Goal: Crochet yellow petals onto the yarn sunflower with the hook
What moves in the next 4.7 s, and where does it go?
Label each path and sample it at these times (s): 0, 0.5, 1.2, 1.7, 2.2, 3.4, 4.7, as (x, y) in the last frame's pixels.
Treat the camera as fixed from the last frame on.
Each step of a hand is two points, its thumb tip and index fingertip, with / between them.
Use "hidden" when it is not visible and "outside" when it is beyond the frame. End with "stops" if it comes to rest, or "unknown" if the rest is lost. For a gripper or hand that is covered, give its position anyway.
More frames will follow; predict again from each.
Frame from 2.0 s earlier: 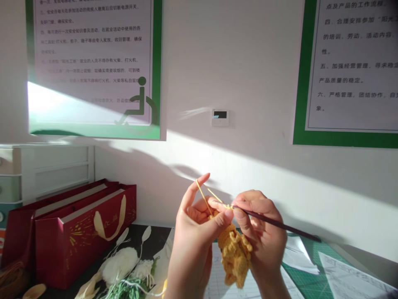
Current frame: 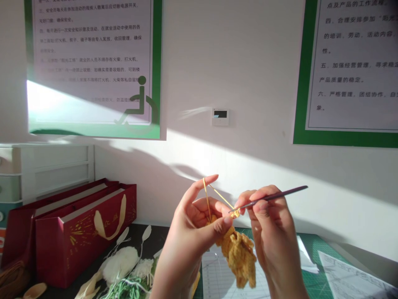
dark purple crochet hook: (269, 198) (277, 201) (299, 248) (298, 245) hidden (247, 197) (253, 201)
yellow crocheted sunflower: (237, 250) (235, 252) (236, 254) (236, 253) (238, 255) (239, 242) (232, 258)
left hand: (239, 213)/(218, 178) (237, 218)/(218, 182) (236, 218)/(215, 181) (236, 217)/(214, 181) (237, 212)/(212, 179) (235, 204)/(208, 174) (236, 218)/(217, 177)
right hand: (256, 198)/(255, 202) (264, 204)/(260, 205) (254, 225)/(251, 224) (257, 225)/(254, 224) unknown

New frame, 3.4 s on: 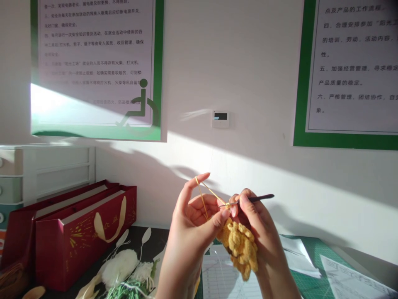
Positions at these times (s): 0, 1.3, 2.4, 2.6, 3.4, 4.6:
dark purple crochet hook: (248, 200) (253, 203) (278, 205) (290, 216) (256, 255) (256, 211)
yellow crocheted sunflower: (239, 244) (233, 259) (235, 250) (235, 250) (223, 247) (226, 244)
left hand: (235, 207)/(209, 177) (237, 221)/(218, 180) (237, 215)/(217, 188) (236, 217)/(217, 188) (234, 212)/(209, 180) (231, 209)/(212, 179)
right hand: (243, 195)/(242, 211) (247, 199)/(244, 211) (263, 207)/(259, 209) (259, 214)/(256, 217) (237, 220)/(230, 224) (237, 205)/(238, 211)

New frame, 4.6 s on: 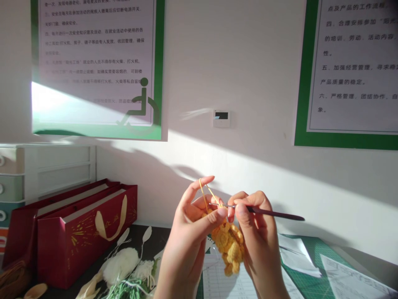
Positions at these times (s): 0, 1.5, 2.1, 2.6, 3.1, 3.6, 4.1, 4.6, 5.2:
dark purple crochet hook: (258, 210) (261, 199) (272, 201) (299, 237) (269, 250) (261, 253) (279, 213) (258, 253) (257, 203)
yellow crocheted sunflower: (228, 243) (239, 243) (237, 242) (237, 242) (224, 249) (225, 249) (222, 237) (227, 234) (227, 251)
left hand: (233, 209)/(213, 178) (241, 217)/(227, 188) (238, 215)/(224, 190) (238, 216)/(224, 189) (226, 201)/(221, 186) (237, 215)/(221, 185) (233, 212)/(215, 184) (237, 215)/(218, 185) (232, 223)/(225, 198)
right hand: (239, 204)/(240, 210) (250, 201)/(249, 203) (261, 203)/(257, 205) (256, 222)/(251, 223) (240, 224)/(240, 227) (236, 220)/(231, 223) (257, 209)/(252, 212) (235, 216)/(234, 222) (255, 199)/(250, 213)

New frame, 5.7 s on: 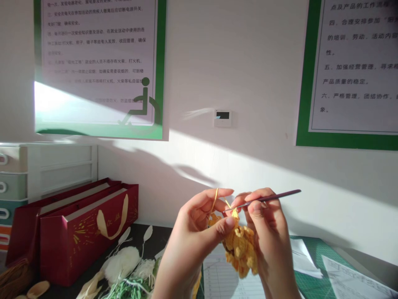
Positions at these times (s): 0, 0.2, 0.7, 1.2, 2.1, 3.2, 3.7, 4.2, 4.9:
dark purple crochet hook: (262, 199) (263, 199) (270, 199) (276, 202) (270, 198) (272, 199) (281, 203) (300, 224) (263, 253)
yellow crocheted sunflower: (239, 245) (240, 241) (239, 236) (234, 243) (232, 244) (233, 254) (230, 255) (229, 249) (228, 251)
left hand: (242, 216)/(232, 194) (241, 218)/(233, 194) (248, 247)/(235, 193) (243, 235)/(234, 193) (251, 220)/(234, 201) (238, 221)/(238, 203) (239, 221)/(238, 204) (240, 220)/(237, 202) (233, 214)/(224, 189)
right hand: (252, 200)/(249, 203) (252, 200)/(250, 204) (261, 197)/(259, 202) (264, 200)/(261, 204) (255, 198)/(252, 204) (262, 200)/(258, 205) (268, 206)/(264, 210) (263, 222)/(257, 224) (239, 223)/(235, 217)

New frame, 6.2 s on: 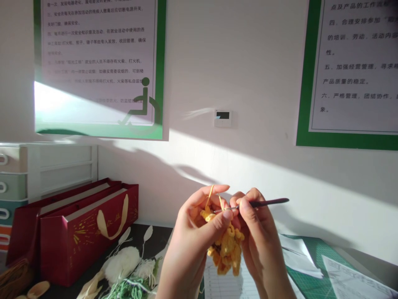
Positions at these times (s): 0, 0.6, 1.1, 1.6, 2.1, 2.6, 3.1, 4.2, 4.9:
dark purple crochet hook: (252, 205) (268, 252) (273, 205) (262, 203) (266, 199) (270, 197) (281, 200) (267, 255) (255, 199)
yellow crocheted sunflower: (226, 244) (226, 238) (230, 253) (229, 233) (232, 234) (233, 243) (236, 247) (231, 243) (224, 237)
left hand: (236, 209)/(226, 188) (241, 217)/(226, 189) (240, 229)/(231, 201) (243, 213)/(232, 198) (244, 225)/(239, 202) (243, 229)/(236, 203) (244, 227)/(239, 202) (243, 220)/(231, 187) (237, 219)/(228, 192)
right hand: (243, 202)/(244, 211) (239, 223)/(235, 224) (266, 203)/(260, 212) (245, 203)/(243, 206) (251, 196)/(249, 203) (260, 197)/(257, 203) (270, 202)/(266, 207) (243, 223)/(240, 219) (250, 193)/(249, 205)

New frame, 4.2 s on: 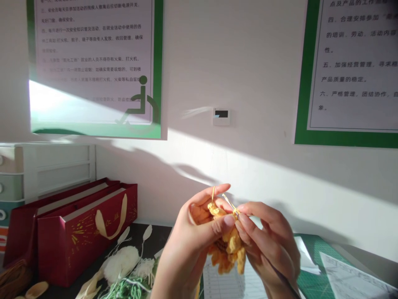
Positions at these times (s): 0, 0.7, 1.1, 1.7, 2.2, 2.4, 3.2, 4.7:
dark purple crochet hook: (264, 256) (252, 198) (261, 208) (274, 244) (261, 203) (251, 201) (270, 198) (280, 203)
yellow crocheted sunflower: (228, 243) (220, 238) (221, 233) (221, 236) (227, 245) (225, 233) (232, 230) (226, 230)
left hand: (240, 220)/(228, 186) (233, 219)/(226, 191) (230, 203)/(222, 185) (230, 215)/(223, 190) (238, 231)/(231, 206) (239, 219)/(229, 199) (243, 233)/(232, 203) (247, 234)/(233, 208)
right hand: (240, 223)/(237, 218) (247, 192)/(246, 204) (243, 200)/(247, 215) (237, 220)/(232, 224) (259, 197)/(254, 213) (242, 197)/(240, 210) (260, 198)/(257, 203) (259, 203)/(256, 209)

